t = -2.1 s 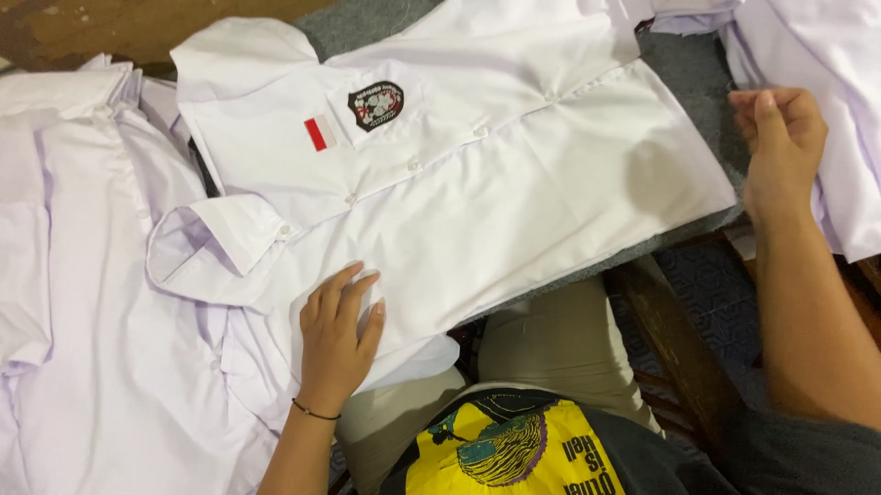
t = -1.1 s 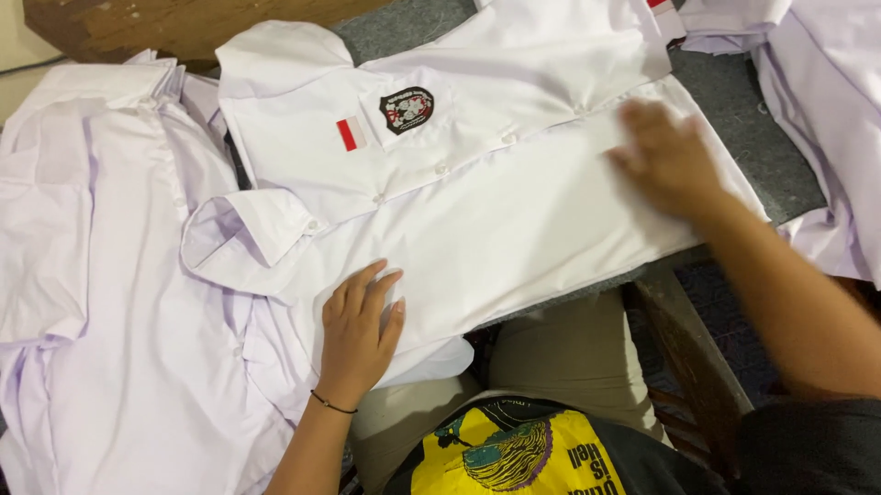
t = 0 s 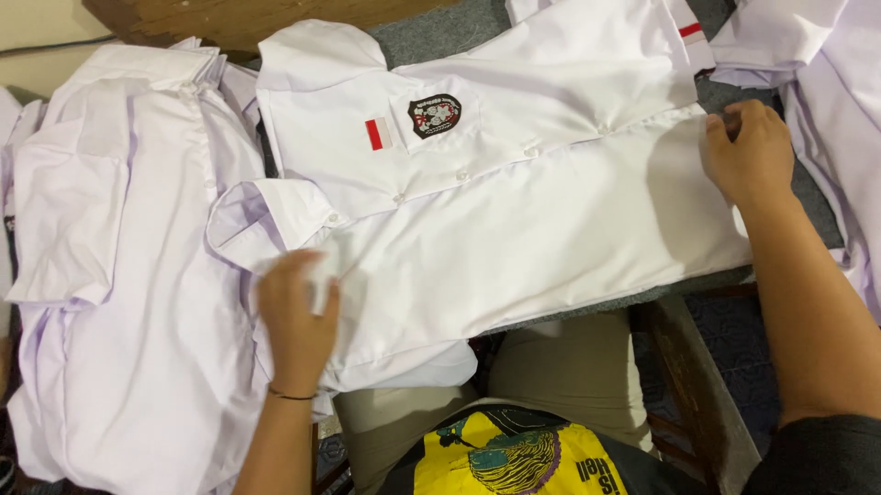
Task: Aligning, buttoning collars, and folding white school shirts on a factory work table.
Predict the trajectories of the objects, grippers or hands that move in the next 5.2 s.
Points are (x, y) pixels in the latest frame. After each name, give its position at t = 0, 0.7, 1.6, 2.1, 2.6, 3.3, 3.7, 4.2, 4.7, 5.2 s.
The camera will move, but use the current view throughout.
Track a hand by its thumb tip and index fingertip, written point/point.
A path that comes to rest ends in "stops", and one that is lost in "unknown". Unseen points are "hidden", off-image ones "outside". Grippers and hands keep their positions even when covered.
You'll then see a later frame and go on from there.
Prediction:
white short-sleeved school shirt with crest and flag patch: (498, 179) (499, 186) (507, 227) stops
left hand: (330, 279)/(322, 257) (282, 309)/(253, 288) (377, 278)/(378, 252) (371, 267)/(364, 231) (373, 256)/(352, 222) (364, 259)/(330, 223) stops
right hand: (717, 119)/(729, 117) (731, 142)/(757, 168) (667, 116)/(653, 125) (659, 108)/(634, 124) (453, 222)/(431, 207) (398, 215)/(391, 203) (397, 217)/(399, 212) (428, 72)/(429, 66) (383, 136)/(382, 173) (390, 89)/(390, 85)

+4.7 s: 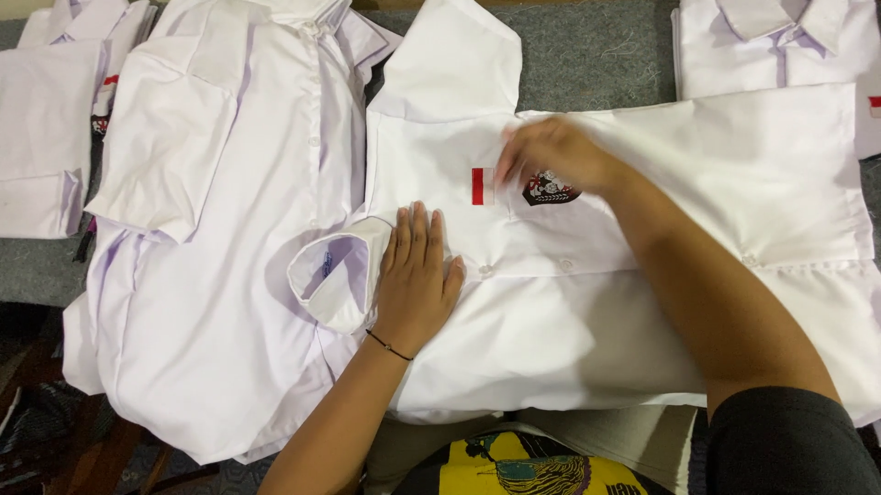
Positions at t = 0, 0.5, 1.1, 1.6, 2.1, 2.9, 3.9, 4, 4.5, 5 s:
left hand: (456, 261)/(436, 212) (454, 261)/(429, 212) (459, 262)/(436, 213) (414, 102)/(363, 52) (381, 98)/(373, 109) (372, 72)/(373, 85) (374, 118)/(377, 68) (411, 125)/(424, 70) (520, 213)/(512, 171) (436, 290)/(446, 258)
right hand: (517, 138)/(502, 178) (533, 84)/(533, 80) (709, 70)/(702, 62) (814, 104)/(845, 105) (866, 102)/(874, 106) outside outside (792, 104)/(803, 77) (669, 199)/(661, 157) (760, 187)/(766, 160)

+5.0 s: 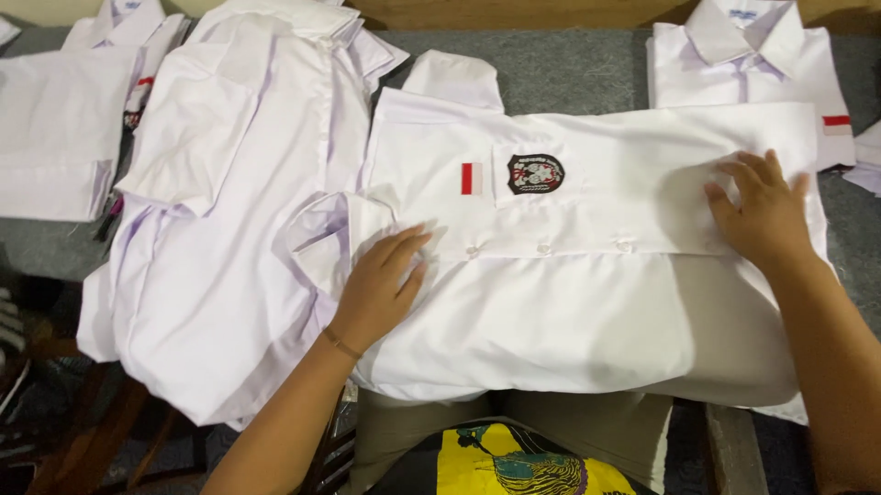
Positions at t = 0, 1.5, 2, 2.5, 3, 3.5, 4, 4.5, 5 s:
white short-sleeved school shirt with crest and flag patch: (584, 253) (533, 242) (540, 241) (554, 241) (542, 243) (549, 246) (551, 245) (556, 246) (560, 255)
left hand: (420, 265)/(430, 237) (356, 249)/(354, 218) (314, 219)/(338, 204) (326, 234)/(350, 226) (347, 237)/(343, 227) (349, 236)/(355, 235) (381, 286)/(385, 250) (362, 256)/(376, 251) (392, 260)/(402, 252)
right hand: (712, 189)/(719, 166) (352, 226)/(350, 230) (385, 224)/(384, 219) (402, 216)/(394, 225) (393, 224)/(391, 228) (395, 235)/(390, 226) (394, 233)/(374, 227) (404, 248)/(399, 215) (425, 258)/(444, 218)

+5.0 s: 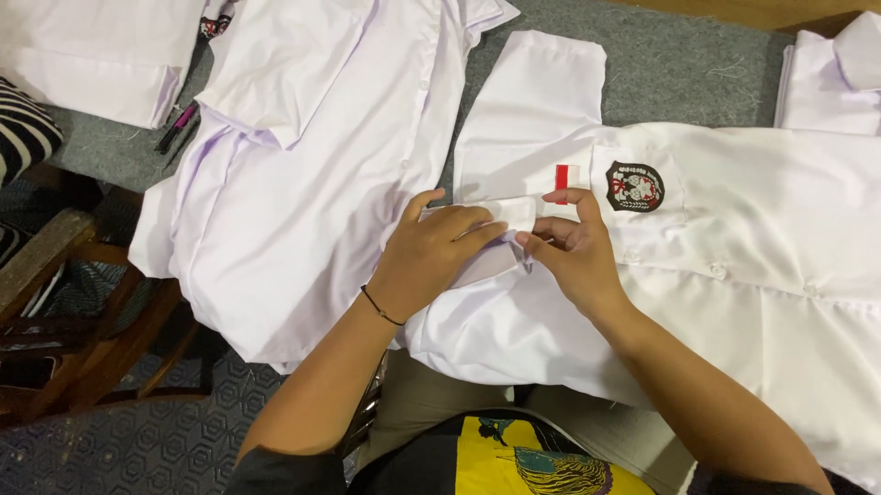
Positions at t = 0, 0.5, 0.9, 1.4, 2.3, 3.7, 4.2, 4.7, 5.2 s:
left hand: (484, 237)/(497, 231) (473, 234)/(486, 227) (469, 231)/(482, 229) (441, 243)/(444, 193) (407, 240)/(417, 216) (446, 236)/(454, 253) (442, 231)/(452, 253) (449, 233)/(453, 258) (439, 231)/(451, 245)
right hand: (516, 241)/(544, 203) (517, 242)/(524, 228) (503, 251)/(510, 235) (513, 250)/(520, 250) (478, 209)/(486, 218) (499, 226)/(503, 235) (499, 227)/(500, 237) (499, 228)/(492, 221) (485, 264)/(478, 235)

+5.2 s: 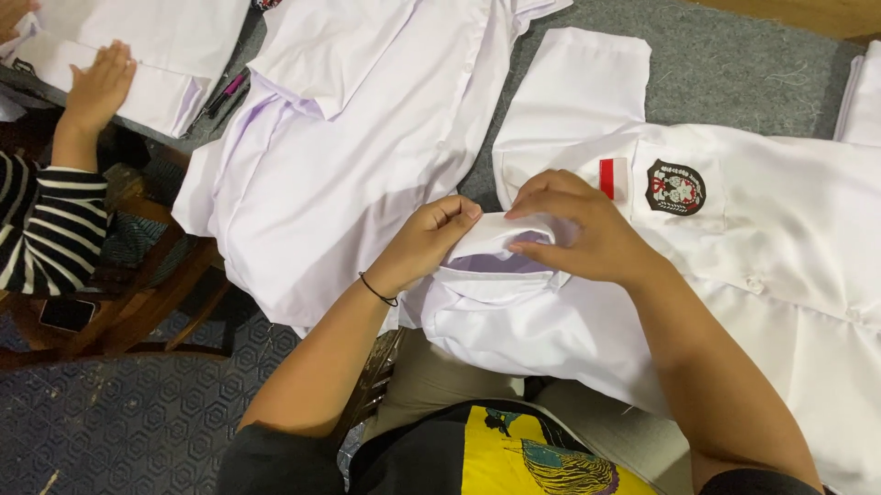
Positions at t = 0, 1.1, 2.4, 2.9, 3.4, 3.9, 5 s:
left hand: (470, 213)/(480, 228) (458, 220)/(474, 219) (467, 218)/(484, 215) (458, 208)/(482, 203) (469, 197)/(485, 211) (440, 196)/(467, 192) (441, 217)/(434, 182)
right hand: (513, 248)/(509, 218) (521, 223)/(513, 225) (527, 223)/(523, 224) (527, 231)/(529, 216) (526, 234)/(517, 222) (529, 240)/(522, 227) (536, 229)/(528, 218)

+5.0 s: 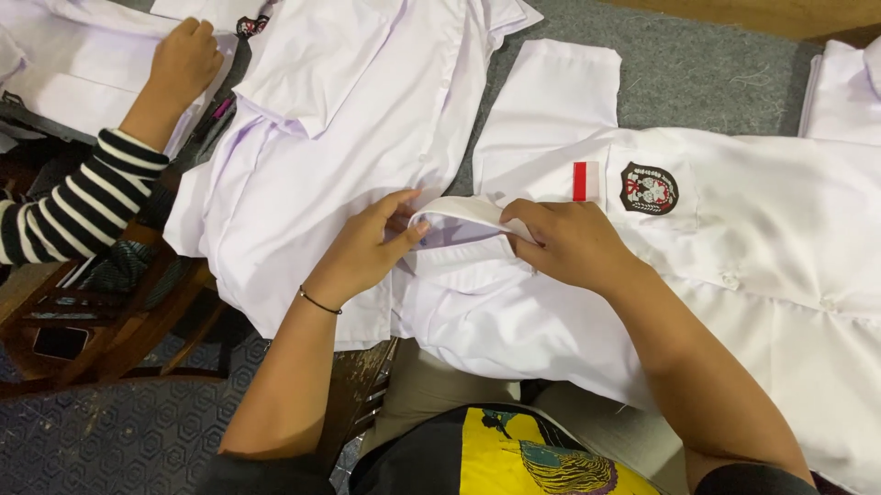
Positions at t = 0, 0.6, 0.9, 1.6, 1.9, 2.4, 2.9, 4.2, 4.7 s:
white short-sleeved school shirt with crest and flag patch: (684, 276) (692, 284) (691, 286) (688, 294) (684, 296) (685, 292) (687, 295) (693, 292) (696, 287)
left hand: (424, 226)/(417, 193) (425, 266)/(434, 260) (429, 281)/(438, 268) (452, 299)/(454, 267) (447, 275)/(450, 260) (453, 260)/(467, 252) (478, 291)/(474, 272) (491, 327)/(497, 290) (507, 325)/(515, 301)
right hand: (518, 233)/(509, 223) (504, 315)/(486, 292) (534, 309)/(503, 316) (481, 264)/(478, 270) (482, 257)/(487, 260) (496, 243)/(500, 249) (504, 227)/(508, 232) (525, 209)/(521, 215) (543, 190)/(535, 187)

